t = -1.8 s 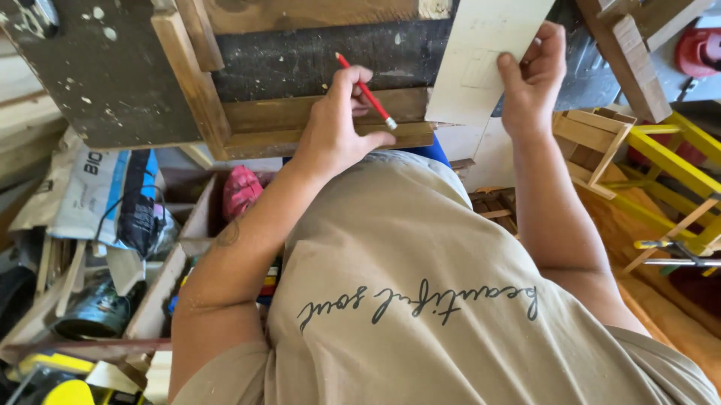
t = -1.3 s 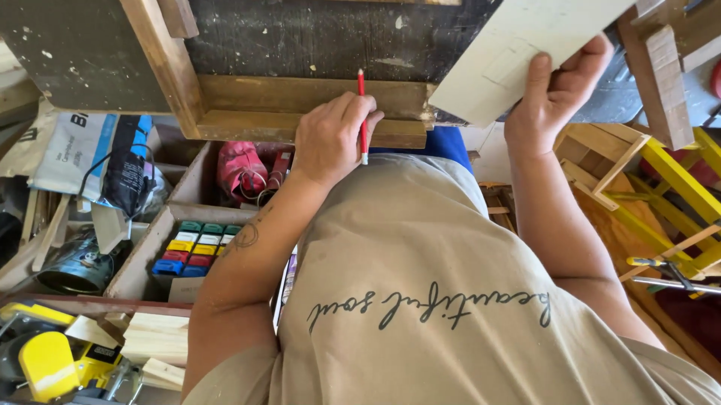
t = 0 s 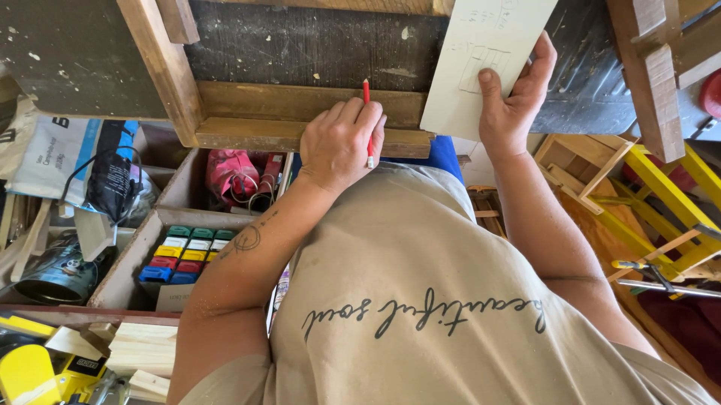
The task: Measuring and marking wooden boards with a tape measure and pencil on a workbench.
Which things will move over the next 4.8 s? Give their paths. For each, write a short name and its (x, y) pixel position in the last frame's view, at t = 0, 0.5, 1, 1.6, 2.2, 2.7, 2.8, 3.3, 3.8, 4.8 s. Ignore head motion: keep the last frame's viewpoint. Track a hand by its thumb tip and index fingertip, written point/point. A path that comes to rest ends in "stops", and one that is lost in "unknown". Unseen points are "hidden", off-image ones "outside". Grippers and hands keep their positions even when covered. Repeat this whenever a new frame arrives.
left hand: (378, 114)/(372, 115) (374, 113)/(370, 117) (370, 118)/(374, 113) (367, 120)/(371, 118) (368, 118)/(371, 118) (368, 119)/(371, 116) (370, 119)/(371, 115) (367, 118)/(369, 117) (367, 120)/(370, 119) (375, 119)/(378, 98)

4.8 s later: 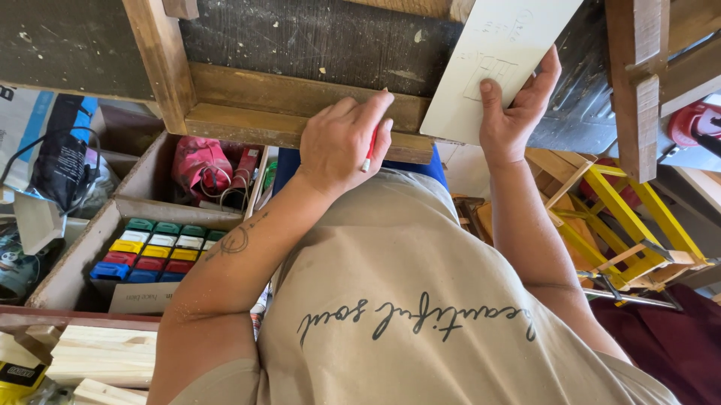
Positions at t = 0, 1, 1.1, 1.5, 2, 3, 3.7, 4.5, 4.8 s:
red pencil: (373, 137) (401, 122) (402, 123) (403, 129) (403, 130) (403, 130) (403, 130) (411, 114) (410, 114)
left hand: (385, 119)/(390, 98) (411, 124)/(405, 124) (412, 126)/(407, 124) (408, 131)/(407, 130) (409, 132)/(407, 131) (408, 132)/(405, 132) (406, 133)/(405, 132) (416, 110)/(412, 113) (416, 110)/(413, 111)

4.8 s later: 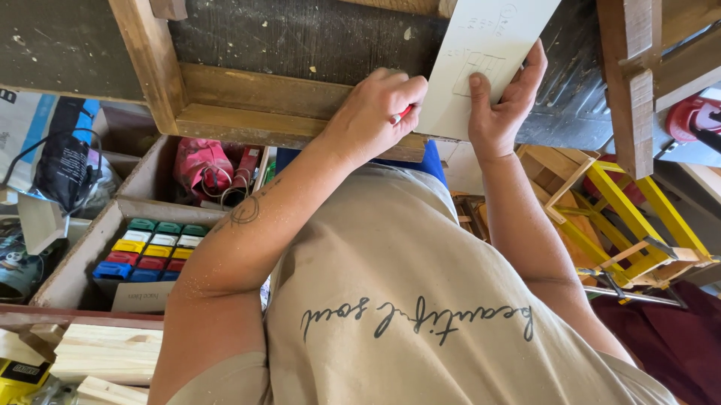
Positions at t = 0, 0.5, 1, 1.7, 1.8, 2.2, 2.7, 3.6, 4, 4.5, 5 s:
white board with pencil sketches: (483, 63) (484, 62) (520, 65) (537, 88) (539, 89) (545, 81) stops
red pencil: (403, 113) (412, 123) (384, 105) (388, 118) (390, 117) (388, 108) stops
left hand: (409, 108)/(405, 110) (406, 121)/(402, 126) (401, 110)/(398, 114) (404, 128)/(405, 128) (405, 127)/(408, 127) (407, 114)/(410, 117) (405, 104)/(411, 111) (403, 102)/(408, 105) stops
right hand: (480, 75)/(531, 39) (480, 73)/(533, 38) (521, 81)/(569, 46) (547, 102)/(595, 80) (551, 104)/(600, 83) (424, 162)/(436, 140) (408, 169)/(424, 138) stops

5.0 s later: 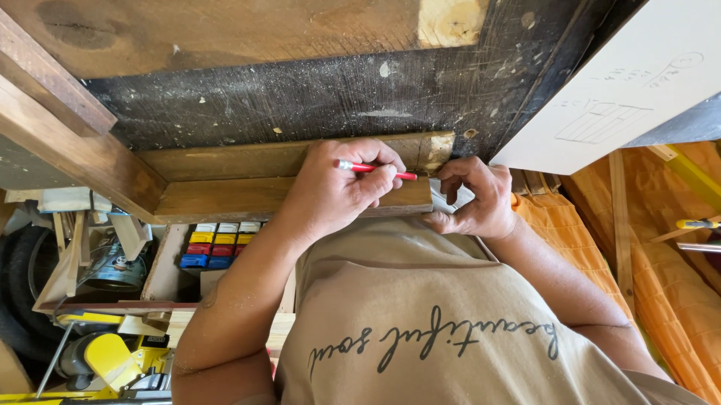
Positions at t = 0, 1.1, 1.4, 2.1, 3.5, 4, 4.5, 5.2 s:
red pencil: (377, 170) (375, 174) (342, 193) (19, 96) (103, 114) hidden hidden hidden
left hand: (390, 171)/(402, 173) (389, 177)/(400, 183) (360, 207)/(368, 201) (50, 103)/(53, 138) outside outside (310, 5)/outside (347, 364)/(379, 309)
right hand: (419, 219)/(440, 176) (419, 219)/(440, 176) (420, 211)/(443, 172) (428, 183)/(425, 167) (438, 188)/(431, 177) (465, 208)/(473, 201) (529, 222)/(541, 218) (377, 365)/(394, 342)

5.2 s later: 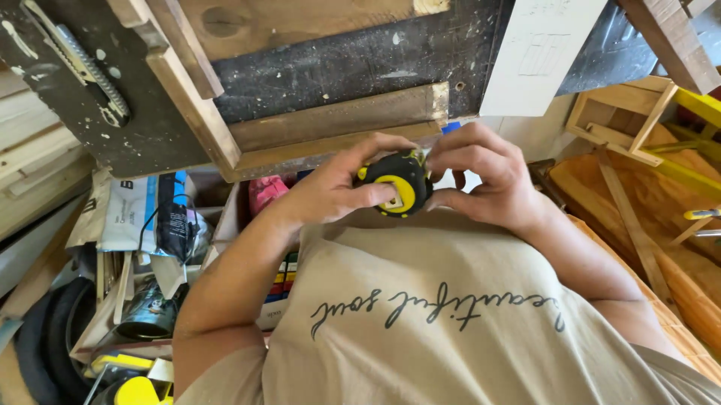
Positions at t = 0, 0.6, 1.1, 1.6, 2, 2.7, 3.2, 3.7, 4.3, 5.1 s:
yellow and black tape measure: (395, 186) (373, 212) (330, 170) (330, 148) (333, 154) (340, 150) (342, 129) stops
left hand: (397, 193)/(415, 145) (395, 239)/(385, 202) (355, 139)/(362, 154) (358, 119)/(355, 139) (358, 116)/(353, 137) (360, 116)/(356, 138) (366, 109)/(355, 133) (370, 112)/(360, 135) (370, 106)/(360, 132) (367, 113)/(360, 135)
right hand: (419, 202)/(428, 164) (380, 224)/(397, 209) (455, 149)/(463, 125) (438, 136)/(439, 97) (437, 135)/(437, 109) (440, 114)/(439, 109) (439, 110)/(444, 101) (439, 110)/(453, 106) stops

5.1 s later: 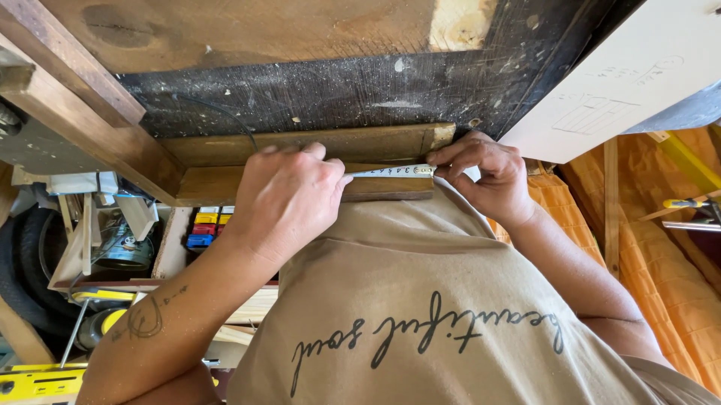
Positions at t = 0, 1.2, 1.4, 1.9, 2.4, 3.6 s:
left hand: (338, 174)/(329, 193) (350, 179)/(345, 188) (347, 177)/(343, 189) (349, 169)/(345, 185) (353, 175)/(347, 185) (350, 179)/(345, 193)
right hand: (430, 171)/(450, 177) (428, 175)/(439, 167) (428, 173)/(440, 171) (430, 169)/(438, 163) (423, 173)/(432, 164) (440, 168)/(451, 149)

